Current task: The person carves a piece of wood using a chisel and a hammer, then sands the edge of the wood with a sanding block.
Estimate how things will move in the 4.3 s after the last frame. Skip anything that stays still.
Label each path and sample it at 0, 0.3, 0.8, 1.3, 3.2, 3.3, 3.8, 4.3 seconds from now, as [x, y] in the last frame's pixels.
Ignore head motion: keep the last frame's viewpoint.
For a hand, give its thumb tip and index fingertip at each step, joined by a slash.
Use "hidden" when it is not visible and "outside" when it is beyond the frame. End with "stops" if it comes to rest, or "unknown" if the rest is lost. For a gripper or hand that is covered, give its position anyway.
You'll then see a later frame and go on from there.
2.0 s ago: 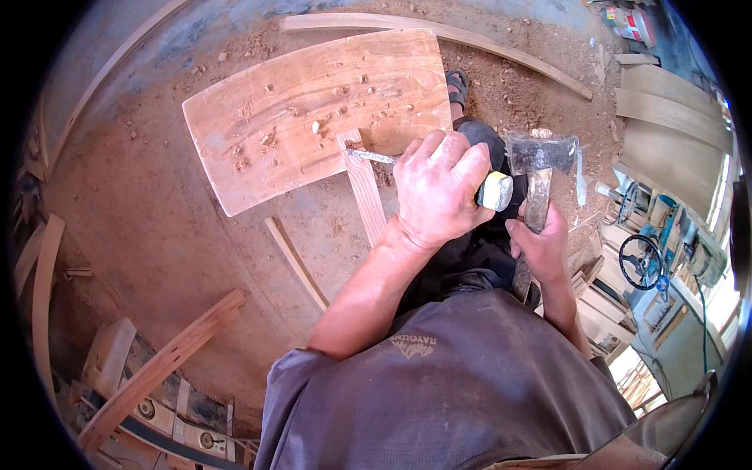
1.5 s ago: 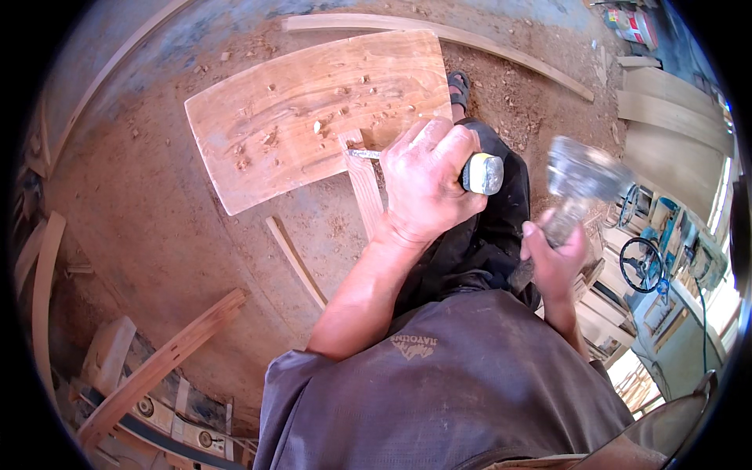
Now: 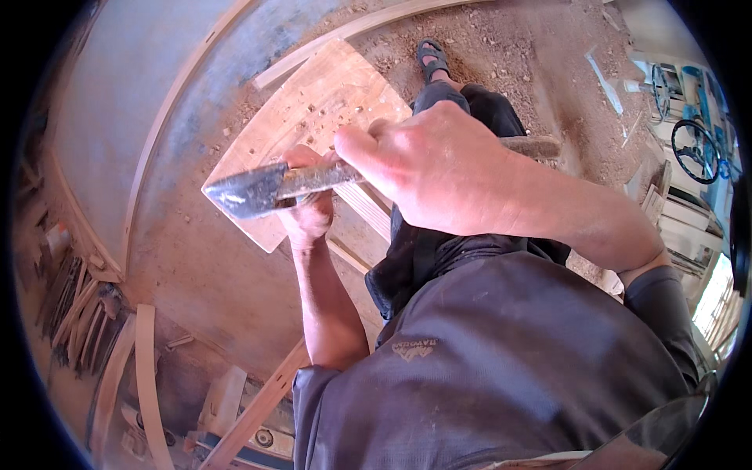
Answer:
chisel with black and yellow handle: [300, 192] [299, 178] [306, 183] [374, 87] [395, 88] [379, 110] [360, 207] [358, 156]
hatchet-style hammer with wooden handle: [353, 172] [353, 178] [364, 170] [539, 162] [538, 148] [532, 151] [470, 162] [490, 134]
left hand: [331, 161]/[321, 164] [330, 169]/[316, 166] [330, 159]/[324, 162] [386, 42]/[385, 63] [465, 68]/[447, 58] [451, 93]/[425, 84] [406, 184]/[394, 192] [421, 131]/[396, 139]
right hand: [387, 167]/[371, 145] [388, 182]/[365, 157] [389, 174]/[374, 151] [521, 173]/[527, 161] [516, 158]/[523, 145] [512, 158]/[519, 143] [465, 189]/[466, 171] [481, 166]/[483, 150]

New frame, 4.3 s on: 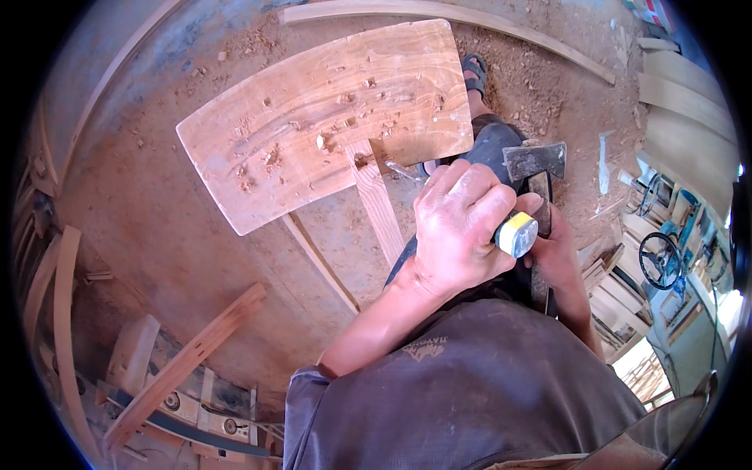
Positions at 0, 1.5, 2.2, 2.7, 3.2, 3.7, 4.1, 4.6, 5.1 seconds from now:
chisel with black and yellow handle: [452, 200] [418, 208] [258, 180] [258, 189] stops
hatchet-style hammer with wooden handle: [539, 209] [550, 231] [490, 230] [448, 164] [458, 101] [452, 107] stops
long curved wooden beam with mortises: [381, 214] [381, 214] [381, 214] [381, 214] [381, 214] [369, 196] [374, 219] [376, 228] [387, 261]
left hand: [526, 208]/[507, 208] [460, 174]/[440, 184] [290, 157]/[270, 131] [334, 148]/[301, 114] [338, 150]/[299, 137] [381, 195]/[351, 198] [382, 200]/[353, 209] [382, 200]/[355, 203] [379, 219]/[363, 223]
right hand: [517, 233]/[524, 217] [532, 256]/[549, 229] [484, 264]/[491, 244] [438, 188]/[441, 173] [492, 130]/[487, 109] [332, 107]/[304, 94] [427, 121]/[402, 90] [427, 133]/[406, 100] [430, 133]/[408, 95]

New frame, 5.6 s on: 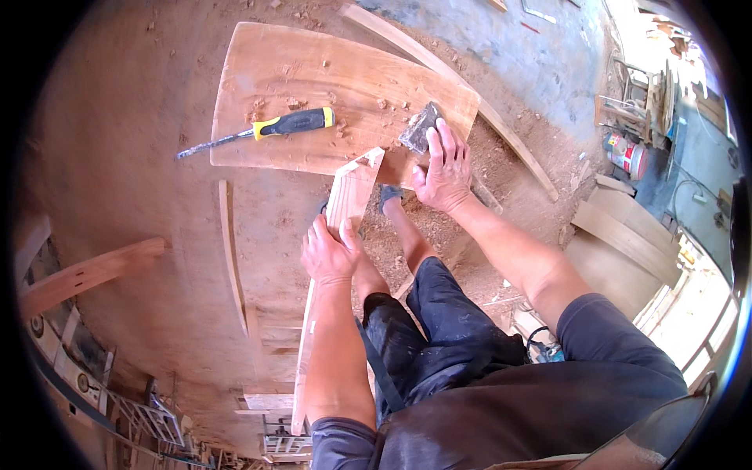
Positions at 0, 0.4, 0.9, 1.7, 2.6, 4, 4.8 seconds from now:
long curved wooden beam with mortises: [313, 300] [308, 314] stops

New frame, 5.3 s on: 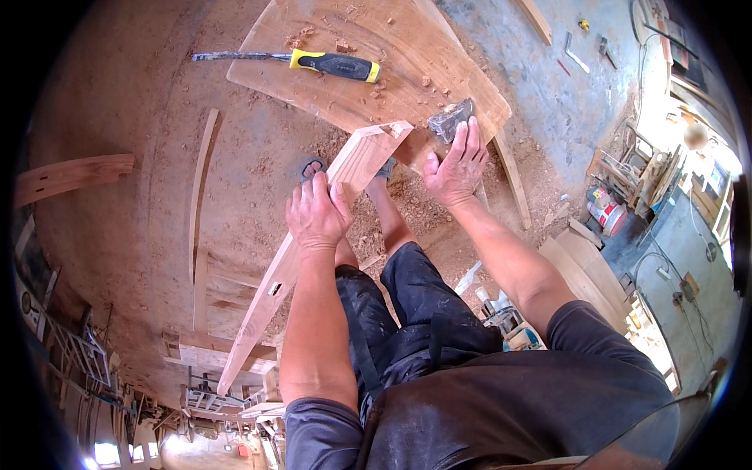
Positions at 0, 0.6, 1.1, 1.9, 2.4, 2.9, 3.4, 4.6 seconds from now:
long curved wooden beam with mortises: [280, 275] [280, 275] [280, 275] [279, 276] [281, 277] [280, 280] [267, 306] [317, 386]
left hand: [336, 185]/[325, 172] [337, 184]/[324, 175] [335, 184]/[325, 174] [338, 183]/[325, 177] [335, 181]/[323, 175] [333, 179]/[324, 178] [268, 249]/[259, 243] [266, 392]/[262, 384]
right hand: [435, 156]/[465, 122] [435, 156]/[465, 121] [435, 155]/[465, 121] [434, 155]/[465, 121] [433, 155]/[465, 121] [435, 151]/[466, 118] [391, 184]/[376, 155] [439, 342]/[417, 350]

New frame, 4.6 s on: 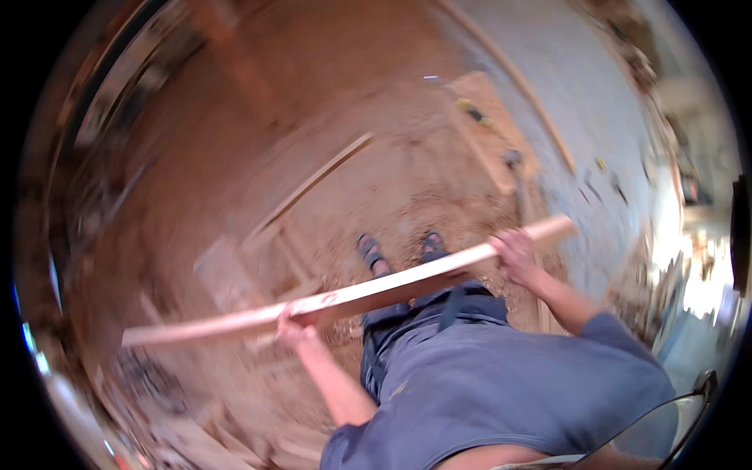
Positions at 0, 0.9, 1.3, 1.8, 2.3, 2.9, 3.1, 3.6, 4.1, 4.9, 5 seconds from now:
hatchet-style hammer with wooden handle: [517, 182] [517, 182] [517, 182] [517, 182] [517, 182] [517, 182] [511, 185] [504, 185] stops
long curved wooden beam with mortises: [370, 296] [458, 106] [428, 224] [387, 226] [381, 227] [436, 180] [439, 175] [440, 172] [435, 194] [426, 182] [425, 180]
left hand: [285, 308]/[284, 304] [342, 283]/[328, 254] [299, 321]/[298, 301] [269, 302]/[267, 295] [315, 254]/[309, 240] [458, 181]/[448, 153] [453, 177]/[446, 154] [446, 177]/[440, 157] [440, 202]/[432, 181] [434, 195]/[424, 170] [433, 193]/[422, 169]
right hand: [502, 260]/[492, 241] [545, 82]/[498, 57] [390, 246]/[388, 241] [356, 230]/[358, 232] [353, 248]/[358, 250] [507, 214]/[520, 205] [508, 215]/[520, 207] [504, 215]/[510, 213] [505, 216]/[506, 215] [500, 213]/[504, 211] [500, 212]/[504, 209]

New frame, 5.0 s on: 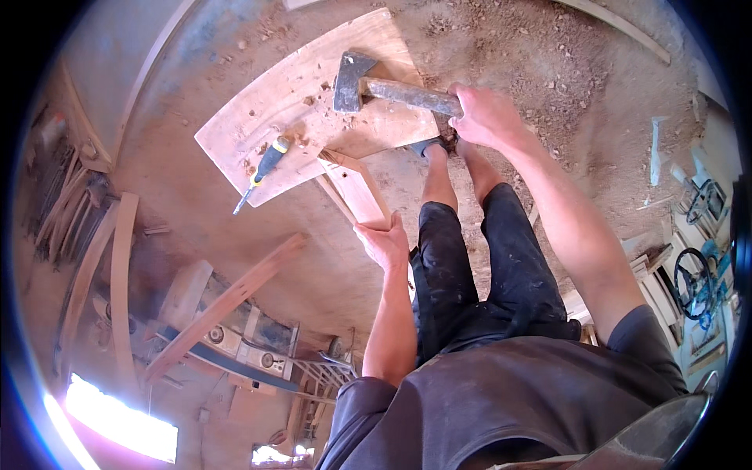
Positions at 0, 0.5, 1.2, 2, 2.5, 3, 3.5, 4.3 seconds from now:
hatchet-style hammer with wooden handle: [403, 93] [398, 107] [391, 110] [397, 112] [403, 105] [402, 127] [401, 134] [413, 144]
long curved wooden beam with mortises: [377, 226] [371, 225] [360, 207] [362, 220] [343, 177] [358, 155] [343, 175] [352, 161]
left hand: [397, 214]/[362, 221] [388, 208]/[355, 216] [365, 177]/[326, 192] [361, 193]/[351, 182] [358, 180]/[343, 176] [367, 171]/[358, 167] [365, 176]/[318, 177] [373, 161]/[337, 158]
right hand: [459, 122]/[456, 97] [445, 145]/[445, 124] [435, 144]/[435, 128] [440, 142]/[439, 127] [435, 136]/[437, 119] [398, 158]/[403, 142] [404, 169]/[396, 149] [408, 182]/[412, 161]

